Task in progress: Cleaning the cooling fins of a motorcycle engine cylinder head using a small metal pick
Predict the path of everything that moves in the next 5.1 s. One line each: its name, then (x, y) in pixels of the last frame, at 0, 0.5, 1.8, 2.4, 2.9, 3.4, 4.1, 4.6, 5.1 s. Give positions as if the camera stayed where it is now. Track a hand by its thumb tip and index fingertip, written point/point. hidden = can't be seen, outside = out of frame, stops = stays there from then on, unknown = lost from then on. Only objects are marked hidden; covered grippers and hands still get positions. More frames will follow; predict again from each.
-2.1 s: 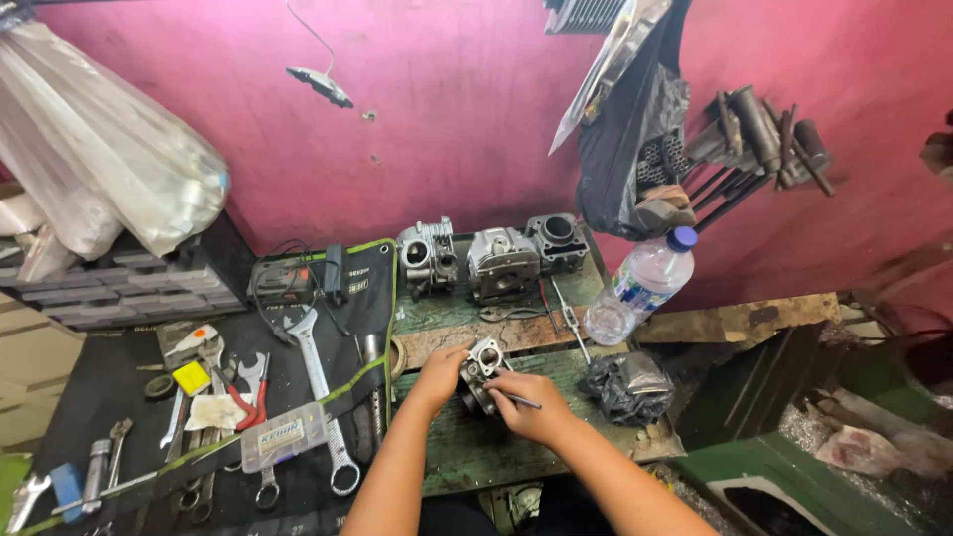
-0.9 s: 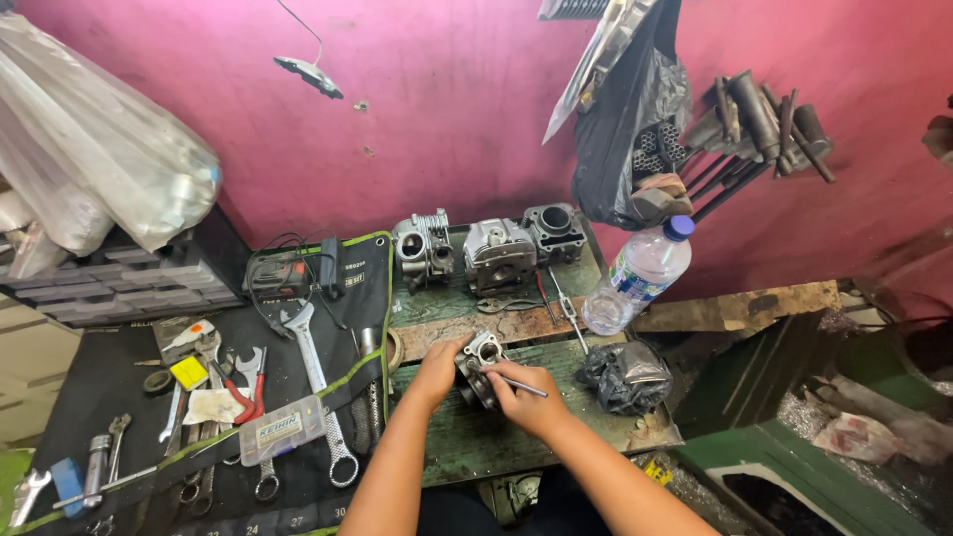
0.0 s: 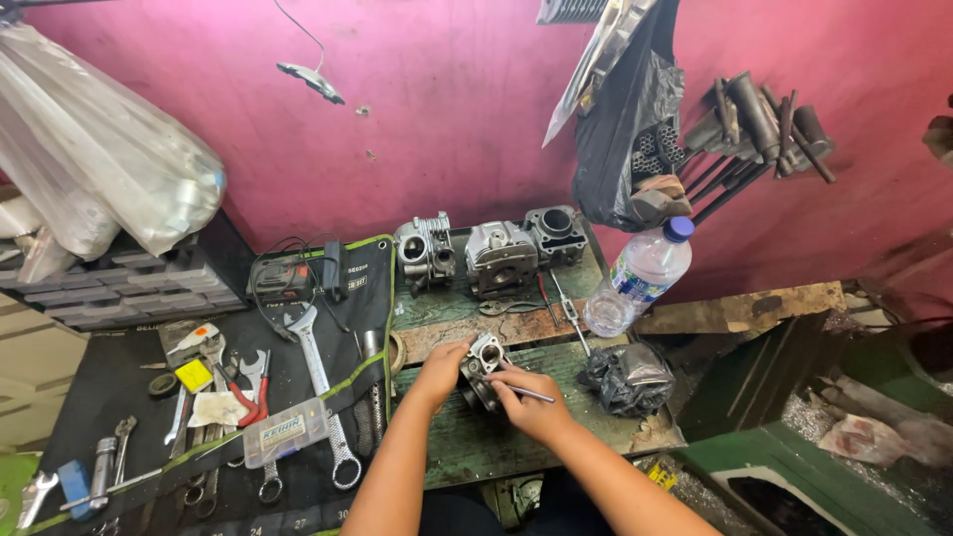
left hand: (468, 343)/(478, 336) (457, 338)/(473, 336) (498, 382)/(471, 337) stops
right hand: (496, 382)/(487, 378) (504, 376)/(494, 374) (505, 370)/(496, 362) (495, 375)/(486, 368) (499, 375)/(490, 366) (511, 367)/(502, 356) (506, 373)/(494, 369) stops

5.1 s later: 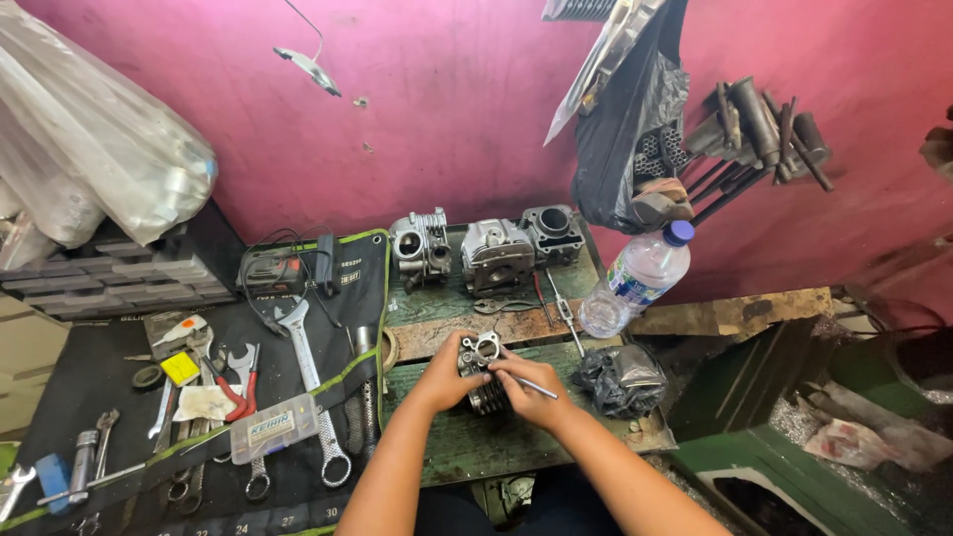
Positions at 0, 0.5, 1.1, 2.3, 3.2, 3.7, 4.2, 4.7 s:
small metal pick: (529, 383) (527, 381) (530, 376) (529, 376) (545, 392) (547, 395) (531, 398) (540, 384)
left hand: (489, 382)/(477, 340) (487, 381)/(477, 342) (487, 383)/(478, 341) (488, 381)/(479, 341) (505, 395)/(467, 351) (498, 405)/(466, 357) (482, 389)/(465, 336) (463, 361)/(439, 354)
right hand: (502, 371)/(489, 367) (501, 367)/(488, 362) (503, 363)/(492, 359) (503, 368)/(491, 365) (521, 383)/(508, 376) (529, 387)/(521, 369) (514, 387)/(503, 369) (524, 375)/(511, 363)

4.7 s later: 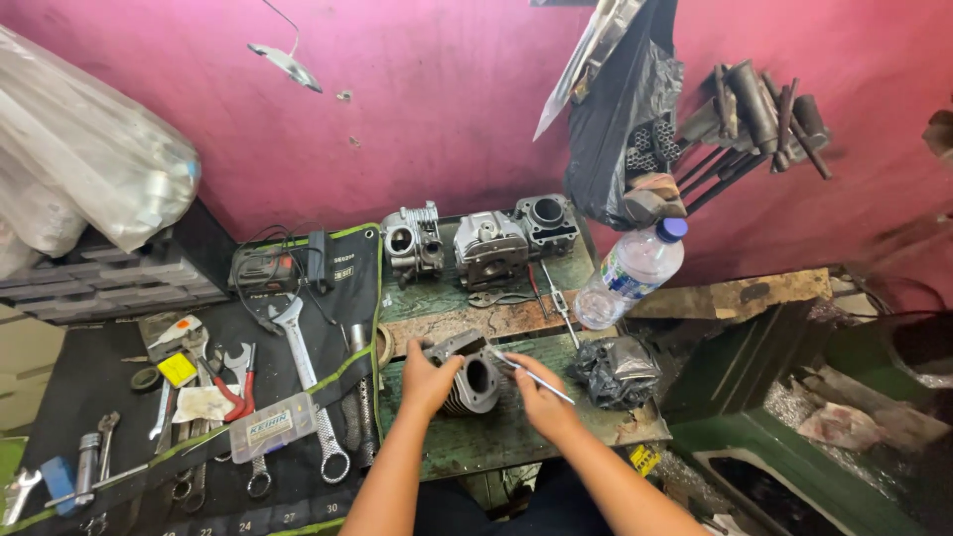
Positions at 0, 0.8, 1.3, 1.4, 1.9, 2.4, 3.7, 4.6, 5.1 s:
finned motorcycle cylinder head: (466, 372) (474, 354) (464, 346) (464, 343) (466, 351) (468, 360) (480, 366) (473, 364) (473, 363)
small metal pick: (535, 378) (524, 373) (542, 365) (545, 363) (527, 371) (532, 373) (524, 381) (511, 375) (513, 372)
left hand: (458, 357)/(434, 349) (467, 355)/(453, 323) (476, 368)/(440, 323) (474, 368)/(440, 323) (476, 385)/(443, 326) (479, 397)/(447, 348) (476, 400)/(466, 352) (470, 399)/(459, 351) (471, 396)/(458, 349)
right hand: (519, 370)/(506, 358) (503, 364)/(492, 357) (529, 358)/(516, 349) (533, 353)/(521, 341) (506, 361)/(498, 356) (510, 365)/(506, 363) (501, 378)/(500, 380) (489, 380)/(487, 379) (493, 377)/(489, 372)

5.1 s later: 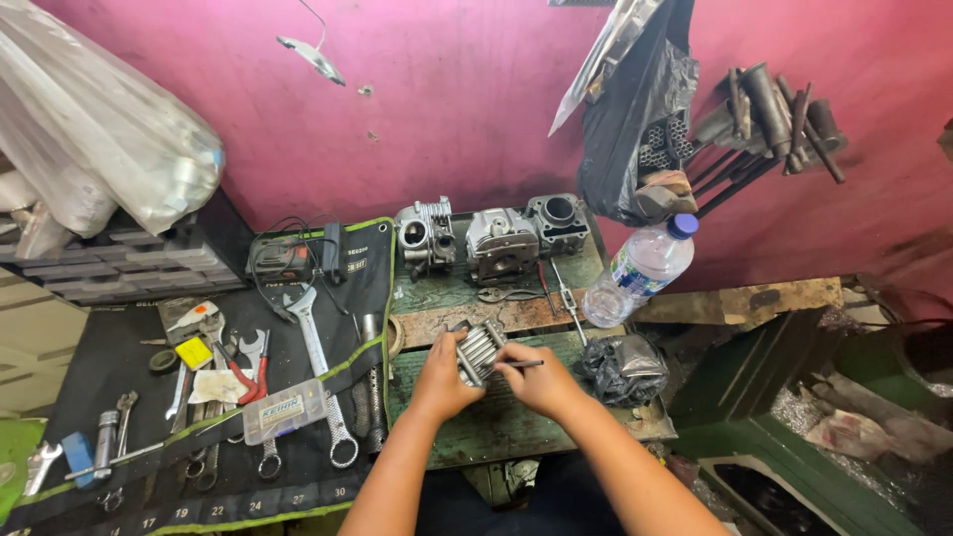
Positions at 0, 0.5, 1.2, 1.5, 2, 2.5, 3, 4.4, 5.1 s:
small metal pick: (520, 363) (516, 360) (505, 363) (516, 352) (498, 369) (535, 353) (515, 360) (507, 361) (507, 364)

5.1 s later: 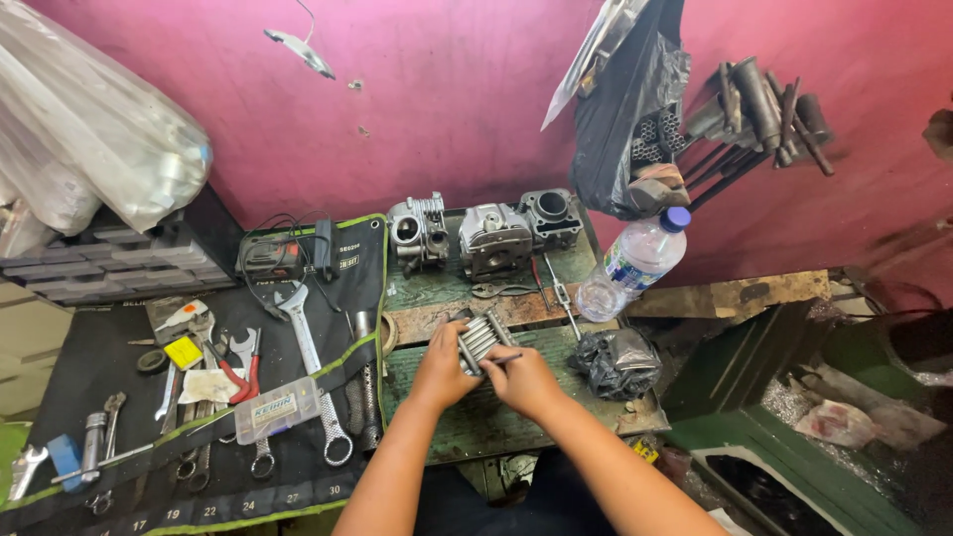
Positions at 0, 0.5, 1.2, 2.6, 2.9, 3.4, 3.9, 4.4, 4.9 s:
finned motorcycle cylinder head: (481, 342) (479, 341) (474, 331) (475, 333) (476, 335) (474, 336) (471, 324) (476, 333) (479, 334)
small metal pick: (502, 359) (509, 347) (521, 379) (531, 325) (537, 326) (537, 340) (529, 358) stops
left hand: (482, 371)/(466, 332) (487, 377)/(465, 334) (482, 364)/(452, 328) (491, 363)/(458, 324) (468, 364)/(463, 321) (447, 363)/(470, 312) (471, 357)/(462, 301) (475, 322)/(472, 300) (477, 318)/(475, 300)
right hand: (483, 363)/(481, 363) (495, 350)/(497, 350) (509, 357)/(498, 346) (511, 330)/(508, 328) (516, 329)/(514, 325) (515, 344)/(508, 336) (510, 354)/(500, 346) (515, 359)/(504, 352) (515, 358)/(507, 348)

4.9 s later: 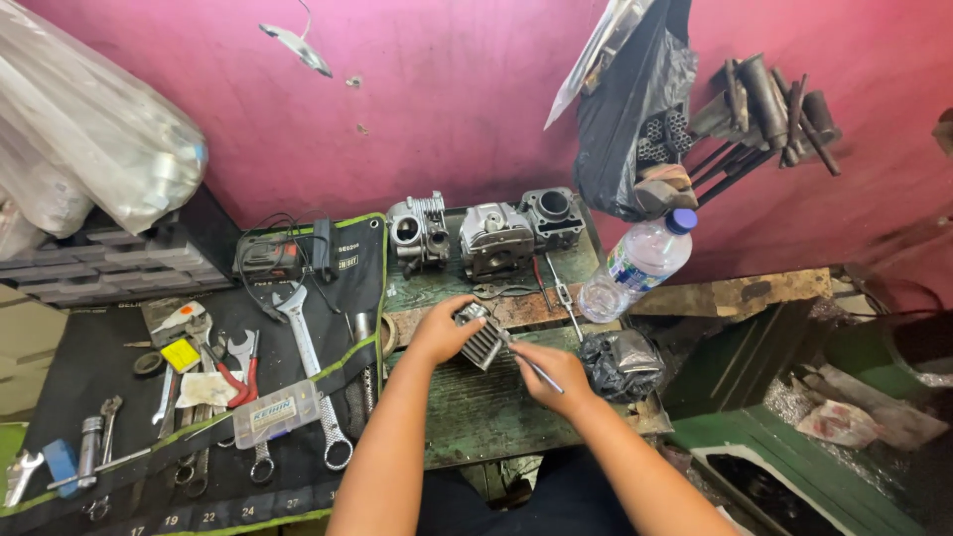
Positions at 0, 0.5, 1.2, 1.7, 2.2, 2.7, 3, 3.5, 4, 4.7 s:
small metal pick: (535, 368) (540, 377) (539, 384) (550, 387) (538, 368) (533, 381) (532, 380) (538, 375) (537, 370) (522, 376)
right hand: (518, 361)/(510, 351) (523, 370)/(513, 361) (524, 374)/(513, 367) (531, 377)/(521, 371) (512, 365)/(505, 359) (512, 369)/(505, 366) (517, 367)/(511, 364) (519, 364)/(512, 362) (520, 358)/(515, 356) (501, 368)/(495, 366)

